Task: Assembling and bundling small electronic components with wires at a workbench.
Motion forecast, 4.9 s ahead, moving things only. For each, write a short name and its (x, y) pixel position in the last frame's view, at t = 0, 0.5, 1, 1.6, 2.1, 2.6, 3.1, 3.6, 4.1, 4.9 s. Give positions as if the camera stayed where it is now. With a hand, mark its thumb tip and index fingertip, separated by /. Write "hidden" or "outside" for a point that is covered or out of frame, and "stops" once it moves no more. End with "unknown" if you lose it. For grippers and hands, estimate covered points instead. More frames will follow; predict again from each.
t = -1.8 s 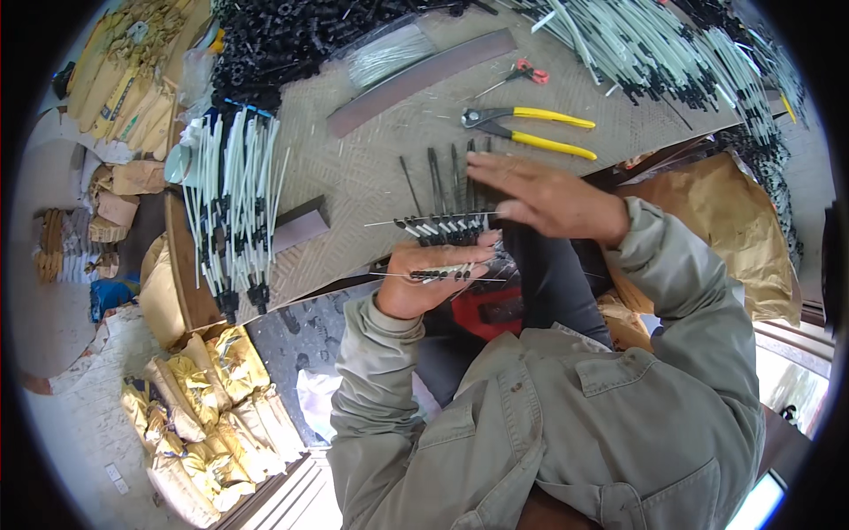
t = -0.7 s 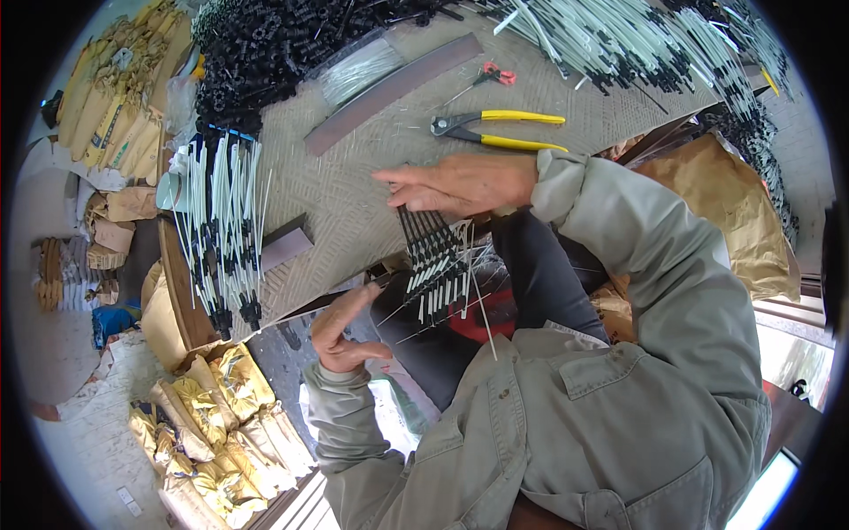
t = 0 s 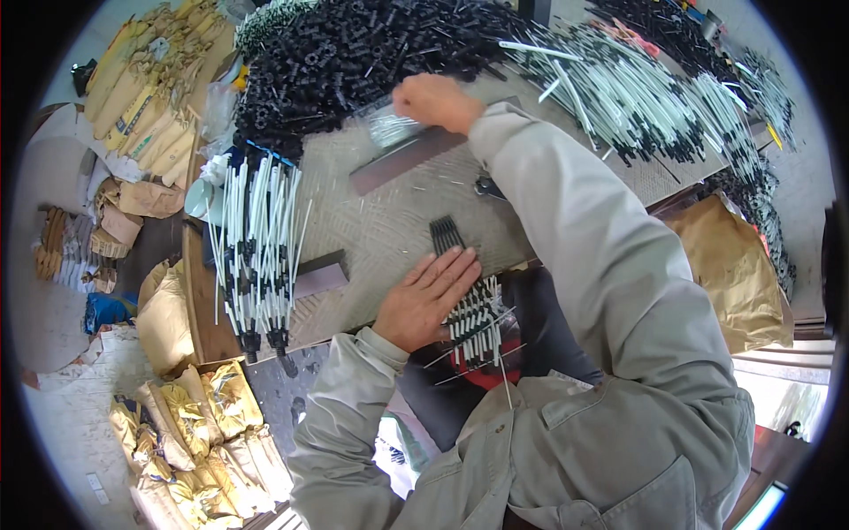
bundle of white and black umbrella ribs: (467, 297) (469, 298) (470, 299) (470, 302) (469, 303) (473, 301) (473, 304) (468, 304) (464, 279) (467, 286)
thin metal wire: hidden hidden (482, 216) (464, 211) (455, 217) (452, 215) (424, 224) hidden hidden hidden
left hand: (441, 329)/(478, 266) (446, 303)/(478, 264) (451, 296)/(477, 260) unknown
right hand: (411, 111)/(406, 105) (419, 104)/(414, 99) (504, 218)/(490, 212) (496, 209)/(480, 205) (478, 211)/(466, 210) (477, 205)/(465, 206) (468, 219)/(465, 212) (483, 354)/(472, 342) (570, 291)/(578, 275) (484, 325)/(472, 261)

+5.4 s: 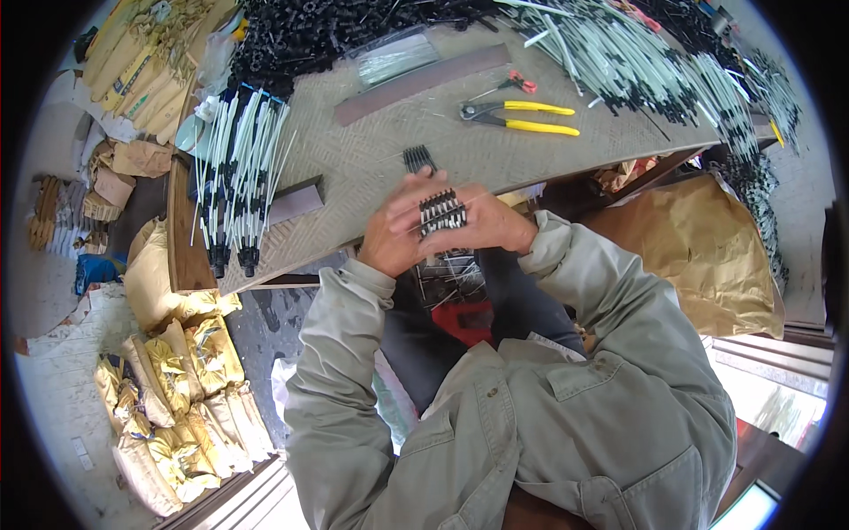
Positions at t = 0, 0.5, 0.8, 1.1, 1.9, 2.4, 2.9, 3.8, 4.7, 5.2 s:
bundle of white and black umbrella ribs: (439, 209) (535, 259) (526, 266) (541, 256) (534, 266) (548, 286) (532, 275) stops
black plastic umbrella runner: hidden hidden hidden hidden outside (448, 257) (467, 234) (486, 236) stops
left hand: (450, 237)/(449, 197) (538, 297)/(538, 258) (494, 317)/(495, 285) (306, 81)/(299, 70) outside (451, 261)/(452, 237) (453, 235)/(465, 214) (465, 238)/(476, 230) (491, 268)/(473, 226) (503, 264)/(479, 219)
right hand: (430, 253)/(407, 219) (523, 290)/(496, 260) (514, 264)/(497, 254) (528, 261)/(514, 252) (521, 270)/(505, 259) (533, 284)/(518, 269) (518, 282)/(500, 262) stops

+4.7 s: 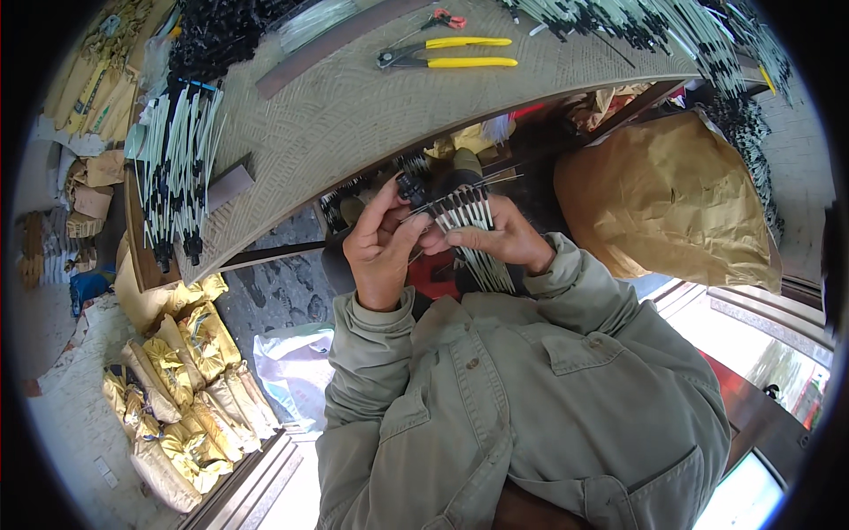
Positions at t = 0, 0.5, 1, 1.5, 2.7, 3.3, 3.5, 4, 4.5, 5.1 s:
bundle of white and black umbrella ribs: (470, 228) (469, 224) (469, 219) (471, 227) (464, 237) (462, 253) (465, 255) (463, 259) (466, 266) (471, 266)
black plastic umbrella runner: (413, 189) (415, 188) (419, 185) (419, 199) (412, 211) (410, 235) (414, 240) (407, 256) (413, 268) (429, 272)
left hand: (420, 222)/(395, 179) (431, 216)/(398, 171) (430, 215)/(403, 173) (431, 211)/(406, 180) (412, 227)/(401, 197) (401, 250)/(406, 212) (407, 255)/(410, 218) (404, 274)/(409, 236) (407, 279)/(417, 244) (421, 282)/(431, 252)
right hand: (453, 235)/(433, 218) (453, 235)/(434, 215) (451, 234)/(438, 212) (453, 238)/(438, 212) (446, 236)/(442, 203) (444, 252)/(432, 236) (446, 259)/(431, 238) (448, 273)/(447, 262) (451, 284)/(443, 266) (459, 286)/(450, 263)

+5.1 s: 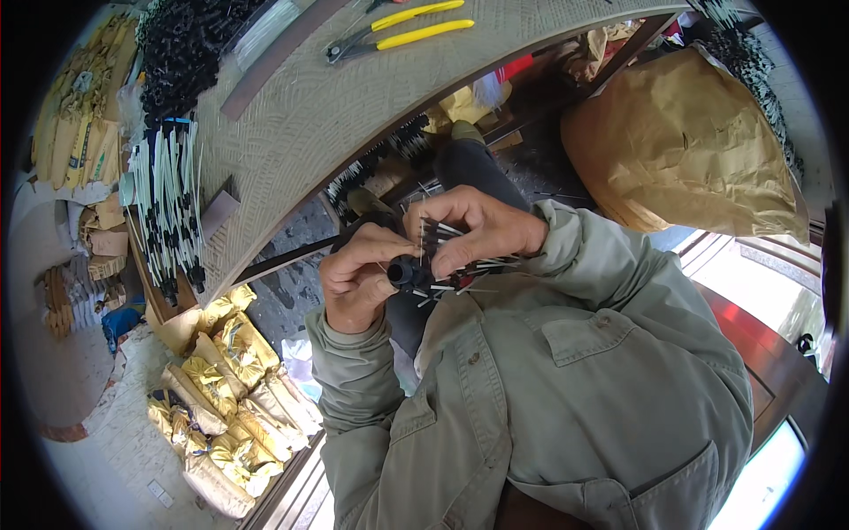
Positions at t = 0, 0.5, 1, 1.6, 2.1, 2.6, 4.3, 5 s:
bundle of white and black umbrella ribs: (451, 258) (467, 228) (441, 242) (441, 229) (438, 237) (434, 253) (422, 243) (418, 243)
black plastic umbrella runner: (405, 273) (415, 228) (377, 235) (375, 229) (378, 229) (367, 250) (354, 279) (346, 274)
left hand: (395, 286)/(407, 250) (424, 259)/(401, 196) (389, 253)/(364, 211) (382, 242)/(361, 204) (388, 243)/(358, 204) (394, 256)/(363, 222) (378, 289)/(358, 245) (355, 288)/(345, 242)
right hand: (439, 282)/(429, 258) (440, 257)/(461, 233) (428, 270)/(432, 234) (423, 235)/(426, 222) (424, 258)/(412, 231) (423, 286)/(384, 233) (428, 286)/(412, 255) (404, 267)/(399, 252)

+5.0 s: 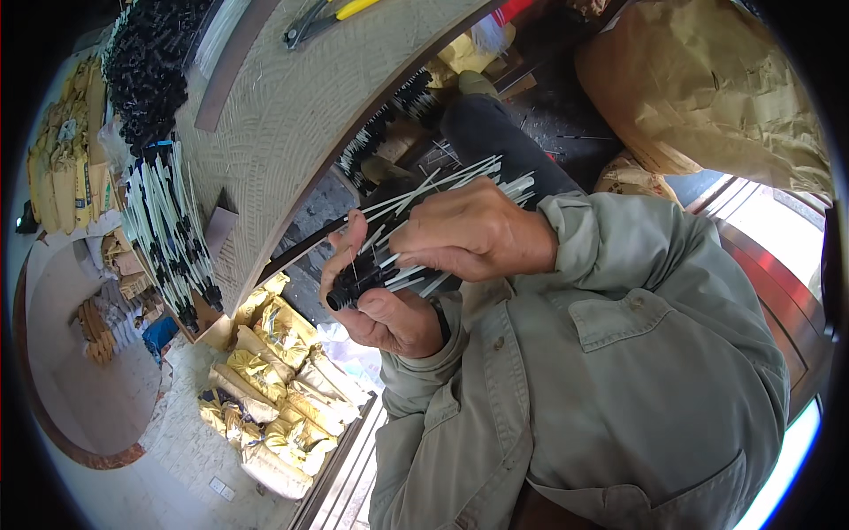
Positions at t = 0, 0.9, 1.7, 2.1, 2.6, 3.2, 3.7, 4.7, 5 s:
bundle of white and black umbrella ribs: (424, 236) (426, 244) (432, 279) (436, 277) (437, 286) (441, 287) (447, 279) (335, 348) (333, 337)
black plastic umbrella runner: (349, 286) (369, 295) (378, 327) (375, 323) (369, 326) (375, 324) (392, 323) (297, 372) (325, 331)
yellow-handled end-cutting pliers: (337, 9) (337, 9) (337, 9) (337, 9) (337, 9) (337, 9) (337, 7) (338, 4) (318, 7)
left hand: (359, 303)/(343, 247) (384, 291)/(360, 256) (421, 321)/(392, 288) (413, 326)/(387, 290) (411, 337)/(387, 289) (420, 337)/(392, 297) (433, 309)/(403, 290) (315, 345)/(292, 352) (338, 311)/(313, 320)
right hand: (414, 265)/(405, 250) (438, 265)/(424, 260) (424, 277)/(419, 250) (432, 273)/(428, 254) (428, 284)/(417, 271) (444, 285)/(441, 275) (468, 282)/(454, 269) (365, 6)/outside (364, 27)/(384, 27)

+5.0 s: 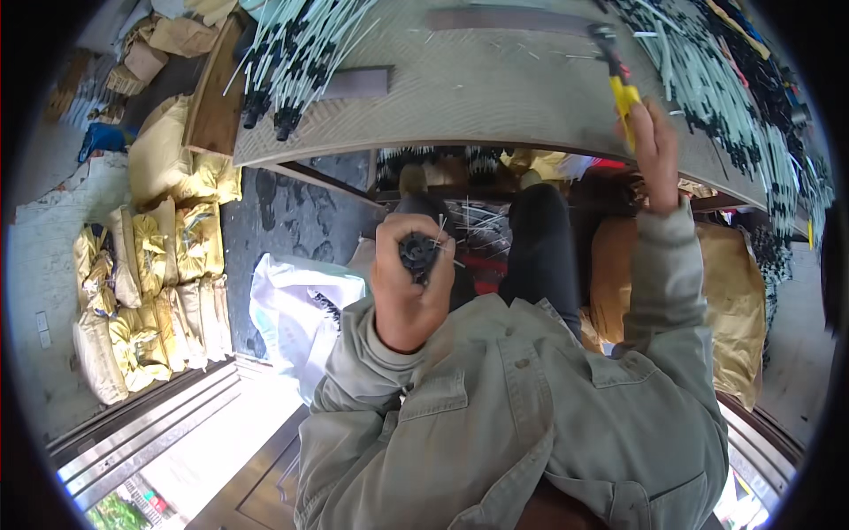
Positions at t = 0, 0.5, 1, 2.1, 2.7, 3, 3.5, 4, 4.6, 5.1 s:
bundle of white and black umbrella ribs: (421, 261) (430, 288) (428, 290) (438, 291) (402, 280) (400, 279) (408, 278) (406, 290) (434, 311) (436, 306)
black plastic umbrella runner: (417, 250) (426, 283) (424, 285) (435, 284) (396, 271) (394, 272) (404, 271) (402, 285) (420, 316) (418, 305)
yellow-handled end-cutting pliers: (621, 87) (522, 249) (499, 275) (481, 195) (505, 228) (508, 229) (510, 229) (505, 249) (521, 313) (528, 312)
left hand: (441, 244)/(429, 231) (441, 280)/(430, 253) (445, 275)/(428, 256) (456, 276)/(447, 260) (423, 267)/(406, 250) (425, 266)/(405, 244) (429, 266)/(409, 244) (426, 284)/(406, 249) (476, 356)/(470, 288) (470, 350)/(467, 277)
right hand: (617, 118)/(615, 126) (565, 243)/(540, 213) (504, 272)/(502, 258) (469, 261)/(472, 252) (505, 190)/(487, 181) (499, 184)/(501, 191) (501, 181)/(510, 197) (519, 239)/(517, 227) (555, 344)/(527, 313) (561, 338)/(528, 271)

